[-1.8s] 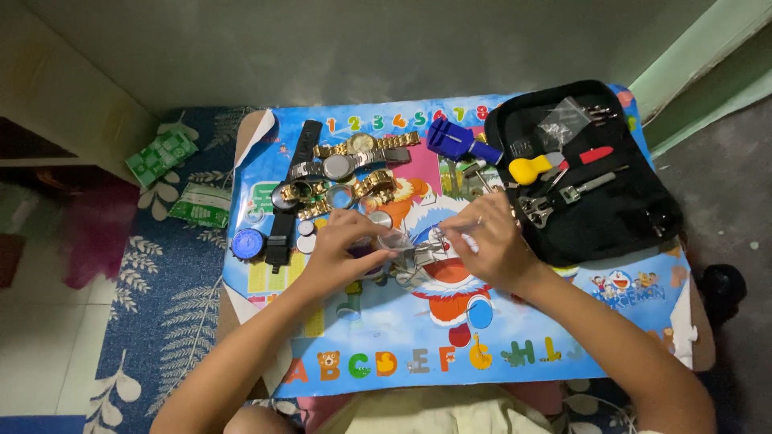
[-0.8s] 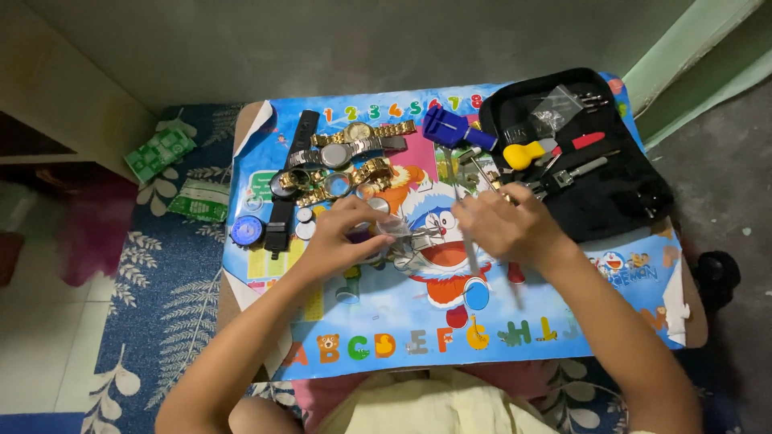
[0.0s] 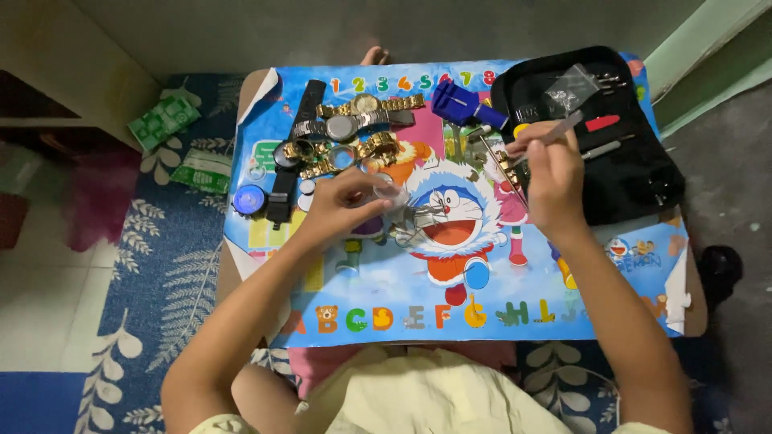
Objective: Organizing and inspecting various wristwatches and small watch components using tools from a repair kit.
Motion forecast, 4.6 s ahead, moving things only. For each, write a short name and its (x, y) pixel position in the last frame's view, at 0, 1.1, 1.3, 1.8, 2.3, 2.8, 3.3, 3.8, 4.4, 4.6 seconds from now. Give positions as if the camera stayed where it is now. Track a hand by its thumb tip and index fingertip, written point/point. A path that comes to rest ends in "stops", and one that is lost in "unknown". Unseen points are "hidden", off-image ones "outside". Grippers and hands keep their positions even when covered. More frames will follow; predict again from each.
small clear plastic container: (387, 194) (389, 194) (389, 193) (375, 182) (371, 175) (373, 177) (373, 177) (376, 179) stops
metal tweezers: (549, 136) (464, 190) (467, 191) (438, 210) (420, 220) (447, 214) (443, 203) (435, 214) stops
left hand: (394, 203)/(390, 187) (394, 205)/(392, 187) (394, 204)/(392, 186) (378, 186)/(374, 169) (375, 181)/(370, 164) (375, 182)/(373, 164) (378, 183)/(374, 169) (377, 183)/(375, 171) (380, 185)/(378, 173) (381, 186)/(380, 175)
right hand: (532, 140)/(516, 150) (447, 193)/(450, 194) (450, 193)/(453, 195) (424, 217)/(416, 196) (421, 221)/(413, 216) (434, 230)/(426, 192) (432, 221)/(429, 200) (447, 211)/(439, 208) (446, 208)/(435, 205) (446, 202)/(436, 203)

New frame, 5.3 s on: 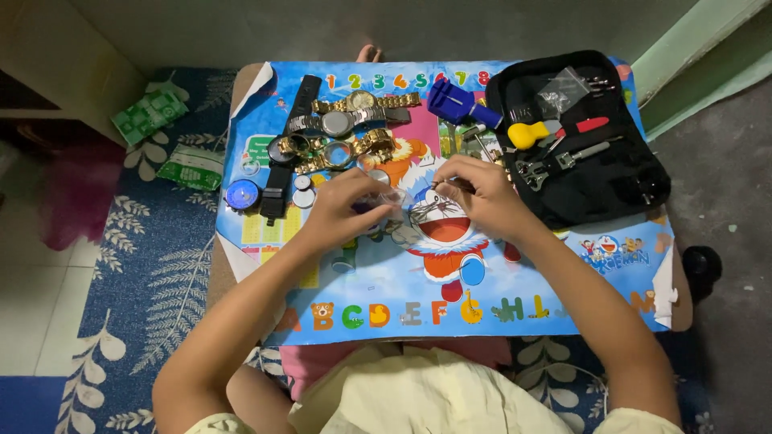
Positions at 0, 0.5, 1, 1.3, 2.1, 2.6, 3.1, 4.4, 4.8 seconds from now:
small clear plastic container: (388, 201) (395, 210) (393, 204) (393, 204) (394, 202) (394, 201) (384, 190) (373, 183) (373, 182)
metal tweezers: (455, 184) (425, 194) (426, 187) (426, 191) (427, 196) (430, 194) (457, 188) (406, 295) (444, 253)
left hand: (398, 205)/(393, 191) (400, 213)/(399, 199) (399, 209)/(398, 195) (398, 208)/(396, 193) (398, 208)/(397, 191) (397, 209)/(396, 193) (385, 196)/(384, 181) (374, 187)/(372, 170) (376, 189)/(373, 170)
right hand: (435, 183)/(431, 191) (408, 191)/(402, 198) (402, 190)/(397, 194) (398, 193)/(397, 192) (401, 192)/(395, 189) (405, 190)/(398, 184) (441, 193)/(436, 203) (378, 276)/(375, 266) (420, 234)/(420, 222)

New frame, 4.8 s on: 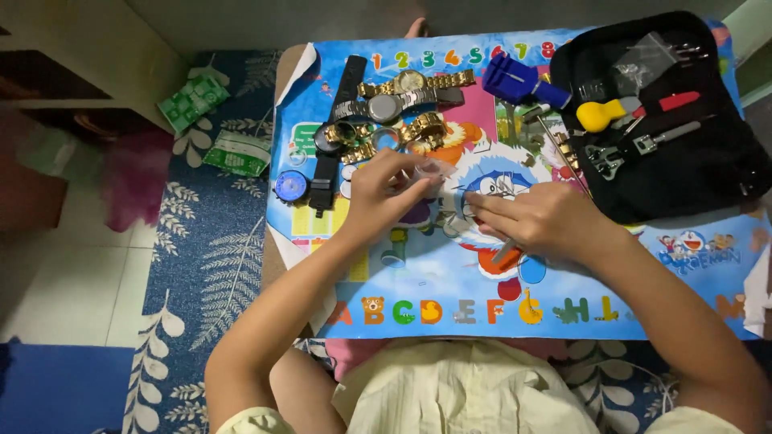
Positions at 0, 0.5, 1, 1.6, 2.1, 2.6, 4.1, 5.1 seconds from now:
small clear plastic container: (428, 172) (432, 171) (430, 171) (432, 169) (430, 171) (436, 181) (446, 192) (445, 190)
metal tweezers: (507, 250) (537, 274) (520, 200) (492, 216) (493, 214) (492, 218) (496, 177) (476, 207)
left hand: (432, 179)/(429, 159) (430, 176)/(429, 159) (431, 178)/(432, 161) (433, 179)/(432, 165) (432, 178)/(430, 162) (441, 192)/(438, 175) (448, 200)/(444, 184) (448, 200)/(446, 182)
right hand: (480, 230)/(480, 216) (519, 272)/(516, 267) (492, 198)/(516, 148) (473, 220)/(498, 181) (481, 198)/(487, 190) (477, 197)/(480, 196) (478, 168)/(471, 177) (483, 191)/(474, 182)

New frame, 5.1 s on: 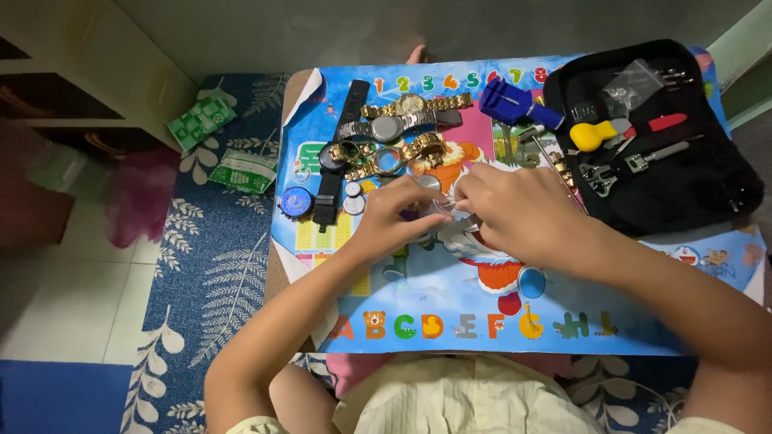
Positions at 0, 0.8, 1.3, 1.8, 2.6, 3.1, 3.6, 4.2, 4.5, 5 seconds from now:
small clear plastic container: (445, 207) (443, 207) (439, 205) (440, 202) (440, 202) (443, 207) (440, 204) (447, 235) (442, 250) (438, 249)
metal tweezers: (475, 223) (451, 204) (453, 203) (495, 186) (475, 205) (485, 215) (493, 219) (499, 230) (492, 240) (477, 243)
left hand: (448, 217)/(446, 199) (446, 219)/(446, 199) (446, 218)/(443, 198) (443, 212)/(441, 195) (443, 212)/(439, 194) (444, 215)/(442, 198) (439, 208)/(441, 193) (429, 239)/(459, 216) (427, 250)/(459, 226) (429, 260)/(458, 236)
right hand: (481, 208)/(472, 199) (458, 197)/(453, 189) (456, 193)/(453, 192) (505, 182)/(492, 170) (493, 200)/(492, 190) (464, 191)/(461, 194) (465, 208)/(457, 199) (467, 230)/(468, 241) (465, 244)/(466, 255) (461, 255)/(455, 257)

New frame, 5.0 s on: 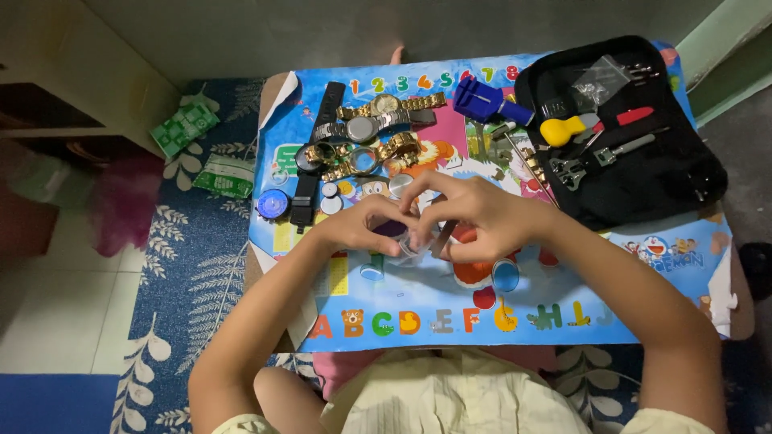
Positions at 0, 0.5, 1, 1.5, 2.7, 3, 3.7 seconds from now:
small clear plastic container: (411, 244) (417, 233) (418, 229) (420, 237) (431, 255) stops
metal tweezers: (445, 235) (451, 241) (447, 241) (451, 245) (513, 152) (521, 161) (517, 180)
left hand: (403, 254)/(431, 230) (414, 256)/(424, 234) (417, 253)/(428, 215) (418, 260)/(435, 217) (430, 272)/(439, 244) stops
right hand: (431, 247)/(424, 249) (431, 239)/(430, 249) (435, 232)/(435, 245) (433, 239)/(434, 251) (496, 171)/(467, 181) (501, 171)/(474, 164) (477, 180)/(501, 190)

